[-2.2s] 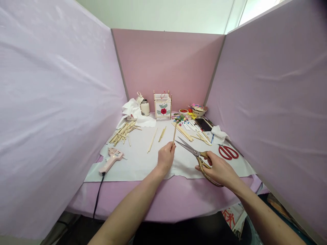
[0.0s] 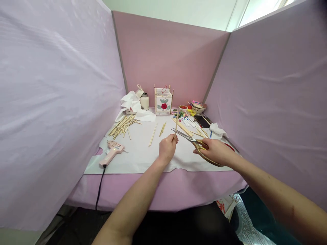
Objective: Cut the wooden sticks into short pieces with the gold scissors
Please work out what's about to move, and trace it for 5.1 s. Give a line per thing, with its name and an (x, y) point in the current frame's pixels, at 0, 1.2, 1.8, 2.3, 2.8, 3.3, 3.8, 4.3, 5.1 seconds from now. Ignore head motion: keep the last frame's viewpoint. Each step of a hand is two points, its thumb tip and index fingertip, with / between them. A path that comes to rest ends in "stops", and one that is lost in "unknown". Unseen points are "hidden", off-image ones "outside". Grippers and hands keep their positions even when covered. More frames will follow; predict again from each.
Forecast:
gold-handled scissors: (196, 143) (196, 146) (198, 152) (201, 157) (204, 160) (202, 160) (205, 163) stops
pair of thin wooden sticks: (176, 131) (180, 133) (184, 133) (186, 140) (188, 141) (188, 139) (187, 145) (190, 145) (190, 144)
left hand: (176, 139)/(178, 140) (177, 142)/(180, 145) (178, 139)/(179, 143) (182, 143)/(181, 148) (185, 144)/(186, 149) (183, 143)/(185, 146) (185, 146)/(188, 151) (183, 151)/(186, 151) (188, 147)/(189, 152)
right hand: (194, 150)/(202, 150) (198, 154)/(202, 151) (193, 156)/(199, 159) (197, 164)/(203, 165) (200, 167)/(206, 168) (198, 166)/(203, 169) (202, 170)/(209, 173) (200, 169)/(207, 173) (204, 172)/(208, 173)

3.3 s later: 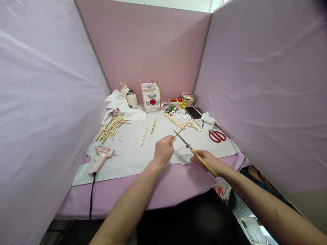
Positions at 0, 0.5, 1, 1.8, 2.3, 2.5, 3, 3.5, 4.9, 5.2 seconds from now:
gold-handled scissors: (195, 152) (198, 155) (197, 155) (197, 155) (197, 158) (201, 160) (195, 157) (196, 156) (198, 157) (197, 159)
pair of thin wooden sticks: (178, 134) (177, 140) (181, 139) (180, 139) (179, 140) (181, 144) (177, 139) (177, 138) (178, 139) (176, 140)
left hand: (173, 139)/(176, 141) (176, 141)/(179, 146) (174, 146)/(178, 146) (179, 142)/(180, 147) (178, 144)/(178, 151) (179, 148)/(177, 155) (175, 142)/(176, 149) (176, 142)/(177, 144) (177, 142)/(178, 147) (177, 142)/(177, 149)
right hand: (190, 159)/(197, 161) (195, 162)/(202, 164) (193, 162)/(200, 165) (196, 164)/(201, 164) (197, 167)/(201, 167) (200, 170)/(206, 169) (194, 164)/(199, 166) (194, 163)/(200, 166) (195, 165)/(203, 168) (194, 166)/(202, 169)

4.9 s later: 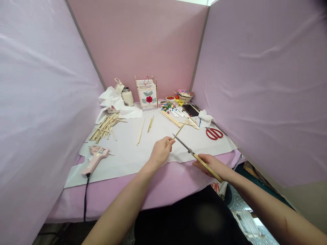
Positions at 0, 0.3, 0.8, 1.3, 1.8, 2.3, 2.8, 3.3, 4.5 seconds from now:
right hand: (192, 163)/(200, 166) (192, 164)/(199, 167) (190, 162)/(197, 165) (192, 163)/(198, 164) (193, 163)/(198, 164) (190, 162)/(196, 164) (188, 161)/(195, 164) (187, 160)/(194, 163) (192, 165)/(200, 166)

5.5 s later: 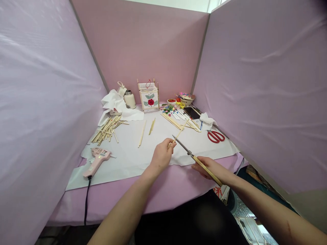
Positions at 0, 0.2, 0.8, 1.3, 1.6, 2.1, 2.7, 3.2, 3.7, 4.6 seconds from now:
gold-handled scissors: (195, 159) (194, 159) (196, 161) (195, 159) (194, 160) (195, 158) (194, 157) (196, 158) (198, 159) (205, 153)
pair of thin wooden sticks: (175, 139) (174, 141) (181, 144) (179, 140) (177, 142) (177, 141) (176, 137) (175, 142) (176, 141) (145, 129)
left hand: (175, 143)/(175, 147) (173, 145)/(175, 150) (179, 148)/(180, 155) (177, 145)/(176, 149) (176, 145)/(177, 152) (176, 145)/(175, 150) (175, 143)/(175, 147) (174, 143)/(177, 151) (174, 145)/(175, 153) (146, 129)/(147, 132)
right hand: (191, 166)/(198, 170) (191, 167)/(197, 171) (195, 170)/(199, 171) (192, 166)/(198, 169) (192, 168)/(198, 170) (191, 166)/(198, 169) (189, 164)/(197, 167) (193, 166)/(201, 168) (194, 169)/(203, 170) (201, 161)/(209, 162)

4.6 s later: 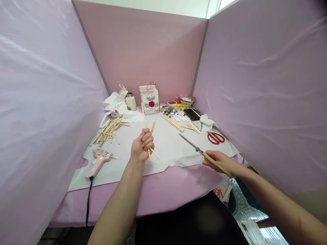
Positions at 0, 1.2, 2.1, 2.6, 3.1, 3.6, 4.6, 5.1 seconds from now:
gold-handled scissors: (205, 154) (174, 113) (179, 117) stops
pair of thin wooden sticks: (147, 131) (159, 133) (163, 135) (165, 135) (169, 132) (168, 131) (161, 129) (163, 129)
left hand: (148, 131)/(148, 133) (161, 134)/(163, 139) (173, 145)/(170, 149) (172, 146)/(173, 145) (170, 142)/(173, 143) (168, 142)/(171, 143) (166, 139)/(167, 139) (166, 142)/(169, 140)
right hand: (201, 162)/(209, 162) (172, 114)/(170, 117) (165, 140)/(162, 141) (163, 143)/(164, 146) (167, 138)/(166, 139) (166, 138)/(166, 140) (166, 139)/(165, 136) (165, 143)/(164, 140)

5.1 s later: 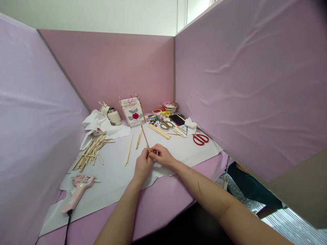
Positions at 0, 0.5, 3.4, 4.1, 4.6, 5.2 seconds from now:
gold-handled scissors: (165, 125) (165, 125) (178, 150) (169, 152) stops
right hand: (150, 155)/(148, 153) (150, 154)/(148, 148) (178, 168)/(180, 153) (167, 170)/(171, 152) (167, 168)/(172, 153) (169, 160)/(173, 152)

